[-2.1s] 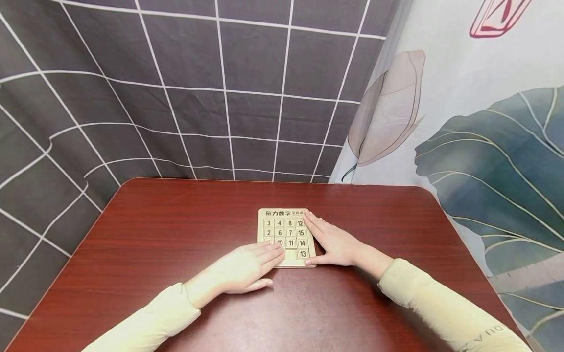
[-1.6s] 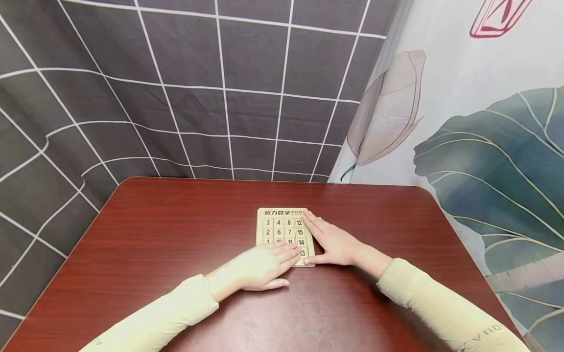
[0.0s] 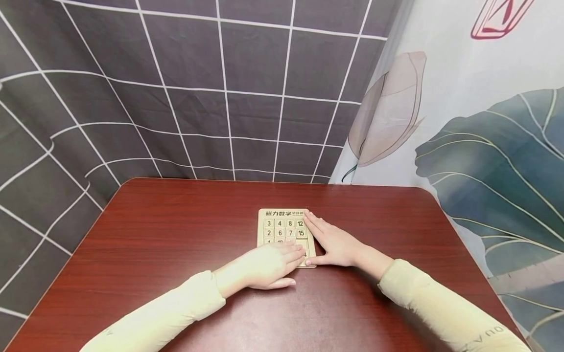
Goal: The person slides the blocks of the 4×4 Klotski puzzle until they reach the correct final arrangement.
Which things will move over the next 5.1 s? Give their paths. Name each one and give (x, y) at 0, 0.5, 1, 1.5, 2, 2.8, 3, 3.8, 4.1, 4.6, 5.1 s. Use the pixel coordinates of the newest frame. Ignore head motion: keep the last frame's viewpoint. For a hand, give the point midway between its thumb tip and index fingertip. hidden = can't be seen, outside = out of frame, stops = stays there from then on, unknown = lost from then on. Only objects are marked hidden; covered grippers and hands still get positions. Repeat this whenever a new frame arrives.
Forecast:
left hand: (304, 270) (304, 251) (304, 256) (304, 246) (305, 242) (297, 235) (297, 236) (291, 234) (281, 235) (293, 235) (273, 235)

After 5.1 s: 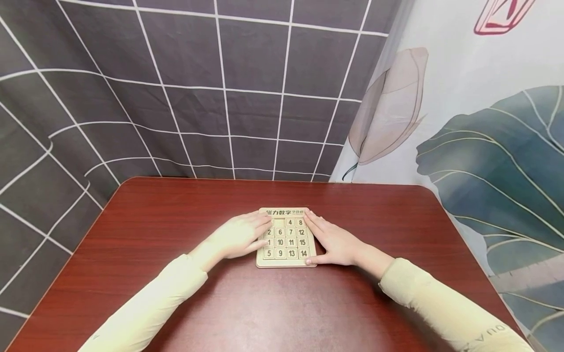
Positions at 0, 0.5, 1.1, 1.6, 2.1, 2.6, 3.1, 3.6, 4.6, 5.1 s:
wooden tile numbered 9: (280, 253) (280, 253) (280, 253) (280, 253) (280, 253) (280, 253) (280, 253) (280, 253) (274, 254) (268, 253)
left hand: (274, 234) (275, 235) (270, 242) (268, 239) (267, 245) (267, 253) (268, 254) (268, 265) (274, 268) (269, 268)

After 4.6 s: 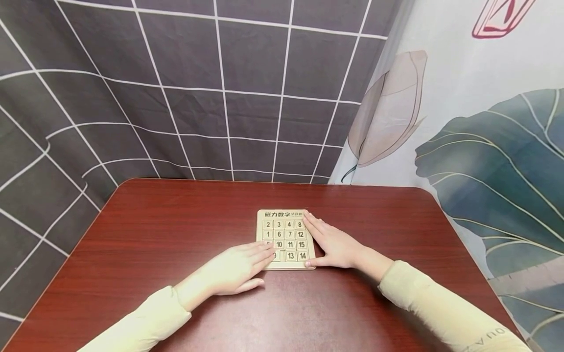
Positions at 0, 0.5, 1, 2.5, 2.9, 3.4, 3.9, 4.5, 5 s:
wooden tile numbered 14: (302, 256) (302, 256) (302, 256) (292, 256) stops
left hand: (273, 270) (268, 271) (289, 275) (290, 271) (288, 268) (301, 259) (301, 267) (302, 245) (302, 254)

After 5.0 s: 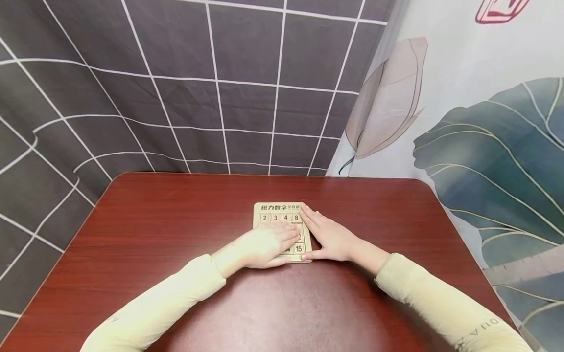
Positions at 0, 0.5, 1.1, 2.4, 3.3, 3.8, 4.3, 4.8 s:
left hand: (299, 248) (296, 232) (297, 237) (295, 231) (282, 230) (280, 229) (263, 230) (274, 232)

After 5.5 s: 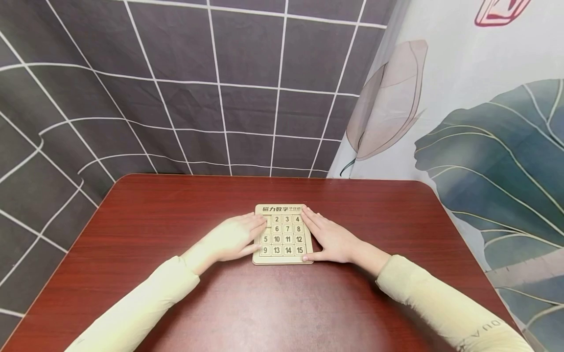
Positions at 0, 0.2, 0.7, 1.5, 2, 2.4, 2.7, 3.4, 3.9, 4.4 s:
left hand: (266, 237) (267, 233) (268, 250) (265, 250) (265, 264) (268, 254) (275, 265) (267, 268) (288, 266) (276, 266)

